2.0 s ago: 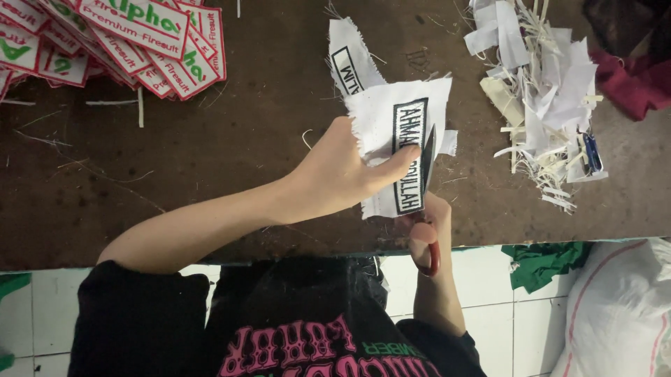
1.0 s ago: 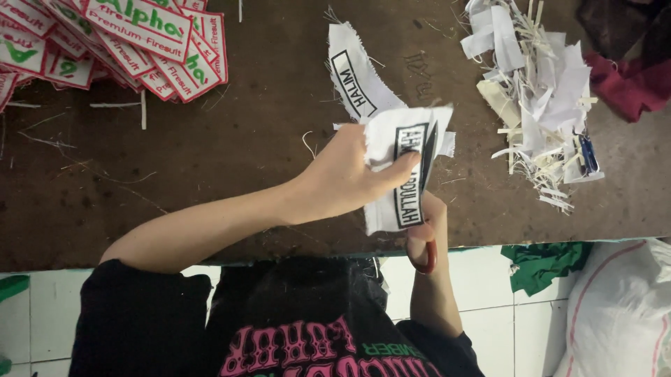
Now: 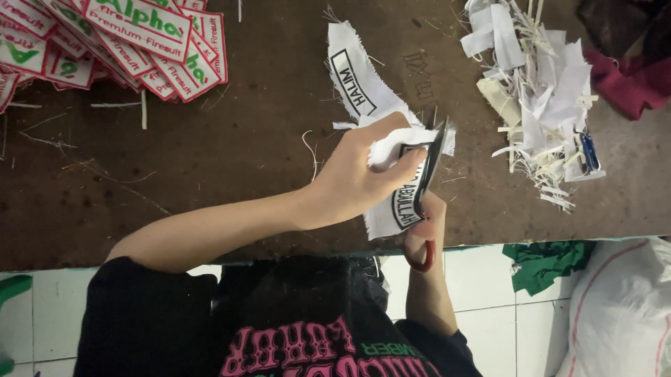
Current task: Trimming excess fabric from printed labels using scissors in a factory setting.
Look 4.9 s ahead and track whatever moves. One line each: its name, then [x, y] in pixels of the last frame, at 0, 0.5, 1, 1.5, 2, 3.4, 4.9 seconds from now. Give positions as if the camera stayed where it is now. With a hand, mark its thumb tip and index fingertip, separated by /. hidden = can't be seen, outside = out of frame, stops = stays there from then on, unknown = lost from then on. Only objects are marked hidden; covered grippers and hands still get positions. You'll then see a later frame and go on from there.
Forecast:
red-handled scissors: [421, 201] [418, 200] [418, 200] [419, 200] [457, 188] [505, 174] [415, 201]
white AHMAD ABDULLAH label: [407, 183] [402, 190] [393, 185] [392, 189] [384, 182] [426, 169] [360, 128]
left hand: [421, 153]/[419, 155] [419, 165]/[424, 161] [416, 146]/[424, 142] [420, 154]/[395, 159] [411, 158]/[405, 158] [446, 224]/[469, 167] [385, 131]/[386, 154]
right hand: [429, 230]/[395, 217] [419, 218]/[396, 217] [446, 230]/[385, 207] [438, 230]/[397, 220] [492, 221]/[416, 200] [467, 173]/[464, 179] [424, 226]/[387, 207]

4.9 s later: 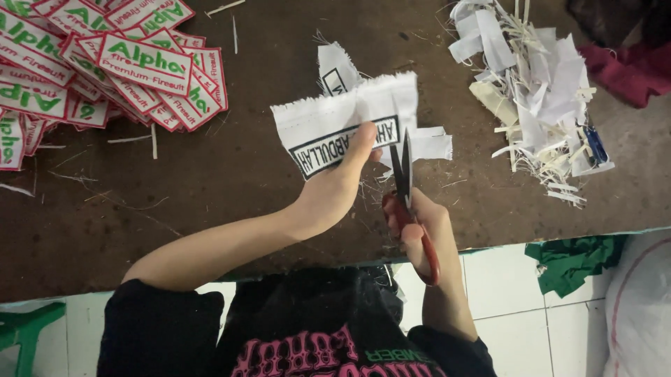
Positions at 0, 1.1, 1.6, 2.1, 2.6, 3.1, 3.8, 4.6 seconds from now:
white AHMAD ABDULLAH label: [344, 142] [345, 158] [347, 166] [346, 169] [351, 174] [349, 114] [378, 115] [382, 122]
left hand: [366, 144]/[373, 165] [373, 144]/[377, 151] [377, 145]/[380, 144] [381, 149]/[384, 139] [388, 150]/[391, 132] [387, 144]/[381, 153] [389, 162]/[374, 173] [397, 163]/[381, 176]
right hand: [413, 232]/[383, 216] [412, 232]/[375, 207] [412, 233]/[374, 212] [410, 232]/[376, 220] [413, 223]/[383, 228] [424, 242]/[383, 232] [423, 244]/[393, 227] [424, 252]/[387, 227]

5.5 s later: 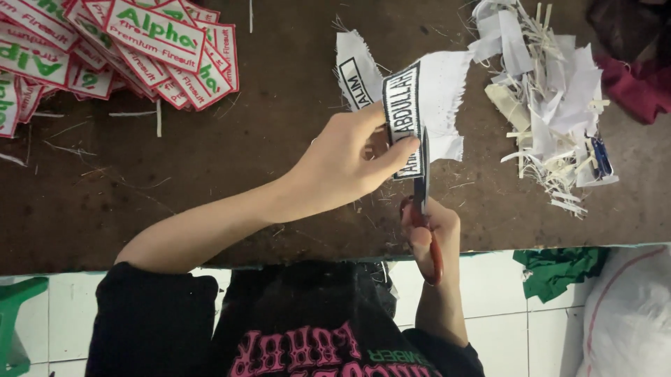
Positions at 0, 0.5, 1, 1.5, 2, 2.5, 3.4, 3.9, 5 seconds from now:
white AHMAD ABDULLAH label: [405, 121] [410, 138] [408, 138] [410, 144] [410, 155] [410, 157] [408, 169] [407, 176] [406, 182]
left hand: [416, 140]/[405, 149] [416, 149]/[405, 158] [416, 150]/[403, 158] [415, 146]/[424, 137] [417, 158]/[416, 150] [416, 159]/[411, 158] [415, 151]/[402, 161] [416, 150]/[397, 158] [419, 153]/[407, 158]
right hand: [420, 238]/[400, 228] [430, 245]/[393, 221] [416, 232]/[398, 222] [417, 231]/[409, 234] [426, 239]/[396, 222] [398, 210]/[410, 228] [398, 209]/[404, 226] [418, 234]/[397, 223] [416, 243]/[392, 230]

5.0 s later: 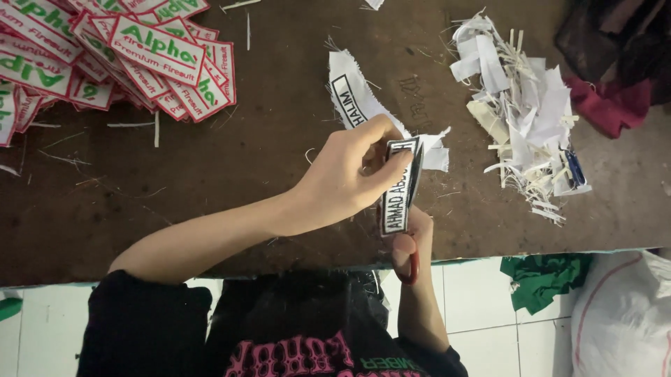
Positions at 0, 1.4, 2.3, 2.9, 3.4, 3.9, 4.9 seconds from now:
red-handled scissors: [408, 213] [402, 208] [404, 208] [409, 204] [419, 199] [427, 194] [429, 184]
white AHMAD ABDULLAH label: [398, 185] [397, 190] [394, 192] [398, 190] [393, 173] [403, 160] [385, 133]
left hand: [409, 159]/[398, 163] [405, 155]/[400, 157] [405, 157]/[401, 161] [405, 152]/[404, 155] [396, 142]/[395, 133] [395, 157]/[394, 165] [385, 124]/[371, 148]
right hand: [408, 245]/[384, 236] [399, 235]/[378, 228] [391, 206]/[372, 212] [426, 200]/[385, 211] [394, 199]/[390, 192] [396, 189]/[390, 198] [406, 183]/[390, 195]

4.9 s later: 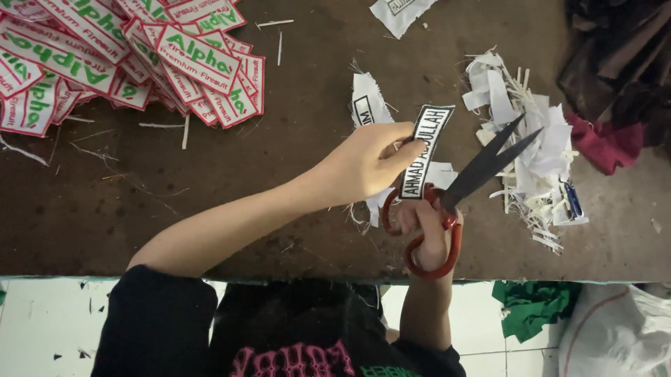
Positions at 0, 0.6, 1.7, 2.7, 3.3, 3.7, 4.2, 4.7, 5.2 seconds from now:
red-handled scissors: [447, 203] [441, 214] [445, 206] [460, 240] [443, 223] stops
white AHMAD ABDULLAH label: [423, 152] [381, 111] [361, 33] stops
white HALIM label: [367, 107] [367, 107] [473, 136] [442, 140] [447, 149] [441, 151] [442, 153] [439, 154] [437, 156]
left hand: [417, 144]/[401, 165] [393, 108]/[382, 117] [436, 112]/[438, 96] [431, 135]/[440, 127] [443, 142]/[445, 132] [449, 148]/[446, 136] [447, 156]/[440, 140] [454, 159]/[441, 140] [460, 160]/[441, 138]
right hand: [425, 200]/[407, 211] [416, 214]/[405, 234] [442, 212]/[411, 232] [475, 256]/[423, 256] [452, 240]/[411, 239] [456, 239]/[408, 238] [454, 249]/[410, 235] stops

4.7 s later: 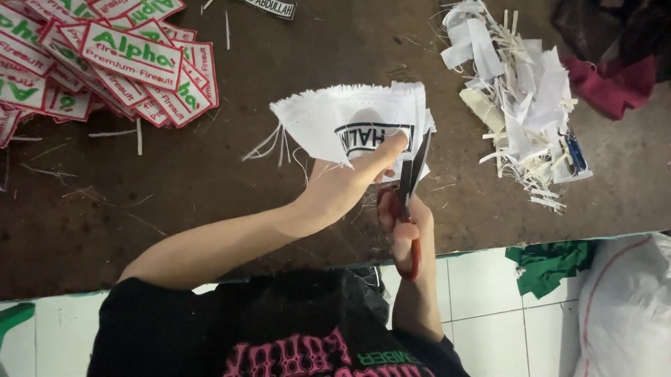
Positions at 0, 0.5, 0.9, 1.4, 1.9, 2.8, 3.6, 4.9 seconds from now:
white HALIM label: [369, 136] [369, 139] [374, 145] [378, 120] [380, 108] [379, 136] [402, 101] [402, 123]
left hand: [403, 134]/[398, 112] [409, 135]/[398, 110] [420, 141]/[402, 113] [410, 138]/[404, 153] [396, 135]/[390, 142] [398, 155]/[394, 150] [399, 137]/[398, 135] [396, 136]/[389, 146]
right hand: [413, 235]/[377, 215] [413, 234]/[379, 218] [413, 231]/[378, 213] [419, 228]/[377, 230] [414, 222]/[364, 226] [414, 209]/[374, 214] [433, 233]/[374, 225] [411, 229]/[382, 229]

